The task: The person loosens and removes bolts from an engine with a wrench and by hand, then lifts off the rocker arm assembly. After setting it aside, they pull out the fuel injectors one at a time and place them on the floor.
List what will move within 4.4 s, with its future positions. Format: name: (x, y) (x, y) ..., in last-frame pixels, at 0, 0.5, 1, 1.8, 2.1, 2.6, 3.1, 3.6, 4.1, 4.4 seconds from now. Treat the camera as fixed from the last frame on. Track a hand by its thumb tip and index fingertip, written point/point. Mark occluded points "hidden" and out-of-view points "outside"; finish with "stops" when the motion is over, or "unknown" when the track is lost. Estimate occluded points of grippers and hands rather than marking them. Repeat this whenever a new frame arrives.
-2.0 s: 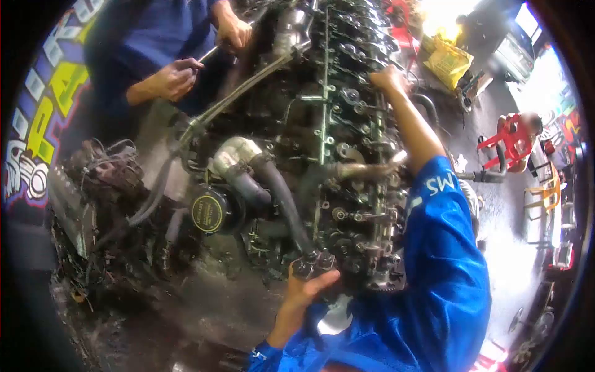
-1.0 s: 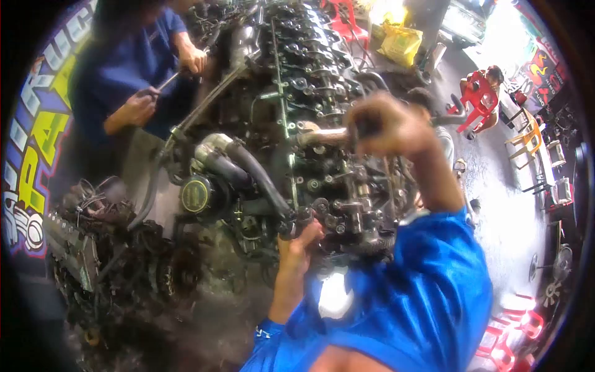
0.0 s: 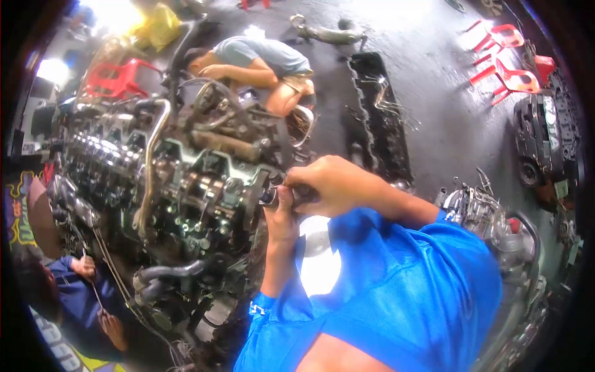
bunch of dark fuel injectors: (274, 191) (395, 83) (422, 39) outside outside outside (155, 6) (120, 46) (111, 66) (122, 73)
dark metal fuel injector: (304, 193) (400, 91) hidden hidden hidden hidden hidden hidden hidden hidden
left hand: (272, 186)/(292, 174) (375, 67)/(395, 84) (431, 30)/(434, 46) outside outside outside outside/(156, 3) (119, 40)/(119, 44) (105, 71)/(109, 72) (115, 78)/(120, 79)
right hand: (303, 205)/(297, 186) (400, 94)/(399, 70) (421, 44)/(422, 28) outside outside outside outside (127, 44)/(125, 47) (69, 112)/(63, 119) (73, 149)/(70, 159)

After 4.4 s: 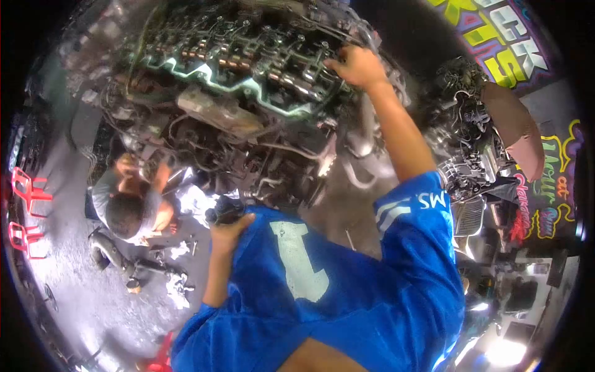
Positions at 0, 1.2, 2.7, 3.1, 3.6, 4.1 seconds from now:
bunch of dark fuel injectors: (226, 210) (230, 162) (233, 143) (217, 143) (215, 131) (213, 147)
dark metal fuel injector: (338, 60) (341, 65) (237, 118) (222, 129) hidden hidden
left hand: (253, 214)/(239, 207) (255, 171)/(244, 154) (216, 114)/(243, 114) (193, 120)/(228, 114) (192, 122)/(227, 117) (195, 132)/(224, 130)
right hand: (331, 59)/(344, 52) (340, 72)/(338, 58) (234, 125)/(228, 110) (217, 134)/(207, 116) (216, 110)/(207, 74) (280, 49)/(285, 37)

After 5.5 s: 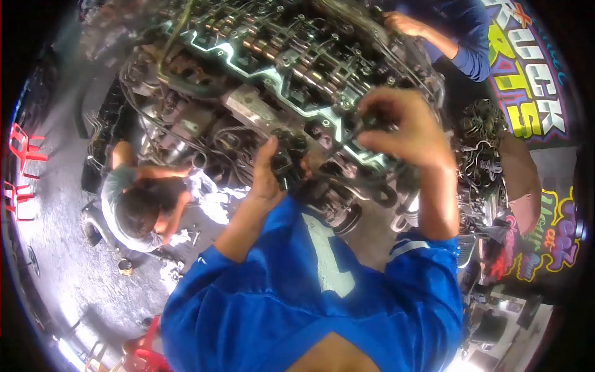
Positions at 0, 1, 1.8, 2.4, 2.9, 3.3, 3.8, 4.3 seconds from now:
bunch of dark fuel injectors: (289, 158) (285, 185) (255, 195) (263, 197) (256, 196) (252, 192) (257, 181) (254, 185)
left hand: (265, 135)/(302, 142) (263, 154)/(298, 168) (236, 178)/(263, 176) (243, 181)/(268, 180) (239, 182)/(262, 183) (246, 183)/(264, 178) (258, 173)/(270, 169) (255, 179)/(269, 172)
right hand: (362, 135)/(363, 112) (295, 152)/(292, 119) (308, 39)/(309, 34) (305, 39)/(303, 27) (298, 31)/(315, 25) (301, 33)/(311, 23) (299, 30)/(307, 16) (295, 31)/(306, 21)

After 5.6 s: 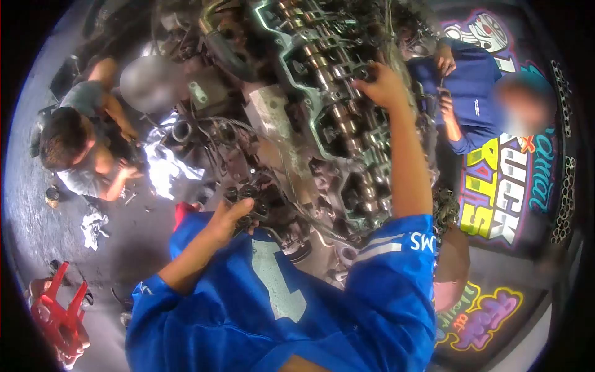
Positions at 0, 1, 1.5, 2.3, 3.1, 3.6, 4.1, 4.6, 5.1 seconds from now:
bunch of dark fuel injectors: (244, 205) (241, 206) (249, 203) (270, 205) (275, 205) (274, 219) (271, 216) (277, 212) (268, 221)
dark metal fuel injector: (368, 74) (377, 75) (402, 78) (317, 206) (304, 202) (301, 211) (305, 211) hidden hidden
left hand: (250, 197)/(259, 198) (245, 196)/(253, 199) (243, 191)/(258, 196) (266, 181)/(286, 190) (272, 184)/(289, 186) (270, 188)/(291, 200) (272, 192)/(293, 202) (268, 194)/(295, 200) (265, 197)/(285, 198)
right hand: (355, 80)/(369, 60) (369, 79)/(371, 70) (398, 71)/(399, 68) (306, 213)/(307, 205) (296, 215)/(296, 189) (293, 223)/(298, 199) (298, 220)/(303, 198) (341, 211)/(349, 184) (321, 344)/(324, 336)

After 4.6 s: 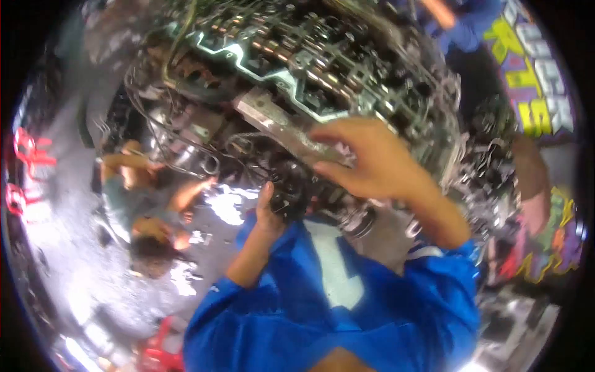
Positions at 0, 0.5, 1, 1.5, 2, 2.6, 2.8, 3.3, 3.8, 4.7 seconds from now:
bunch of dark fuel injectors: (290, 192) (287, 203) (284, 215) (281, 226) (307, 270) (337, 288) (336, 291) (337, 297) (326, 276) (233, 168)
left hand: (271, 180)/(307, 174) (275, 183)/(302, 176) (269, 184)/(296, 175) (253, 216)/(286, 195) (274, 260)/(314, 247) (315, 289)/(344, 264) (313, 293)/(345, 270) (314, 297)/(343, 276) (300, 270)/(333, 253) (202, 158)/(232, 141)
right hand: (323, 163)/(315, 134) (288, 307)/(252, 290) (279, 286)/(246, 270) (387, 245)/(383, 221) (439, 255)/(443, 249) (440, 268)/(445, 262) (441, 271)/(445, 265) (433, 276)/(438, 271) (433, 265)/(437, 259) (324, 25)/(330, 12)

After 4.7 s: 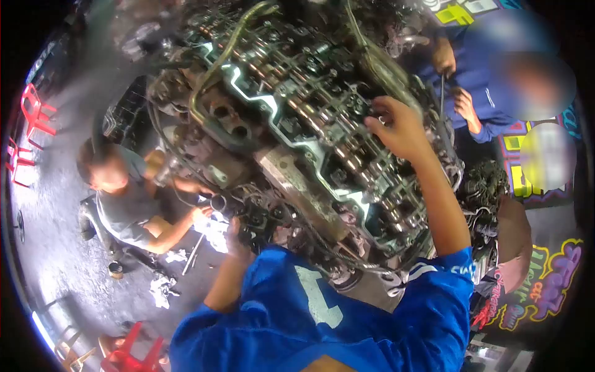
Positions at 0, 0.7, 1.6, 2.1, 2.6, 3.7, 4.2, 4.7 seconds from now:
bunch of dark fuel injectors: (255, 230) (226, 222) (250, 205) (261, 230) (233, 271) (261, 353) (264, 327) (264, 354)
left hand: (228, 216)/(255, 201) (205, 217)/(224, 202) (225, 187)/(261, 184) (231, 216)/(266, 204) (202, 266)/(233, 241) (233, 360)/(262, 336) (229, 330)/(261, 305) (234, 361)/(260, 337)
right hand: (370, 117)/(377, 100) (309, 62)/(312, 51) (435, 270)/(438, 269) (432, 266)/(432, 266) (432, 262)/(430, 263) (426, 265)/(427, 262) (427, 261)/(429, 260) (428, 260)/(429, 257)

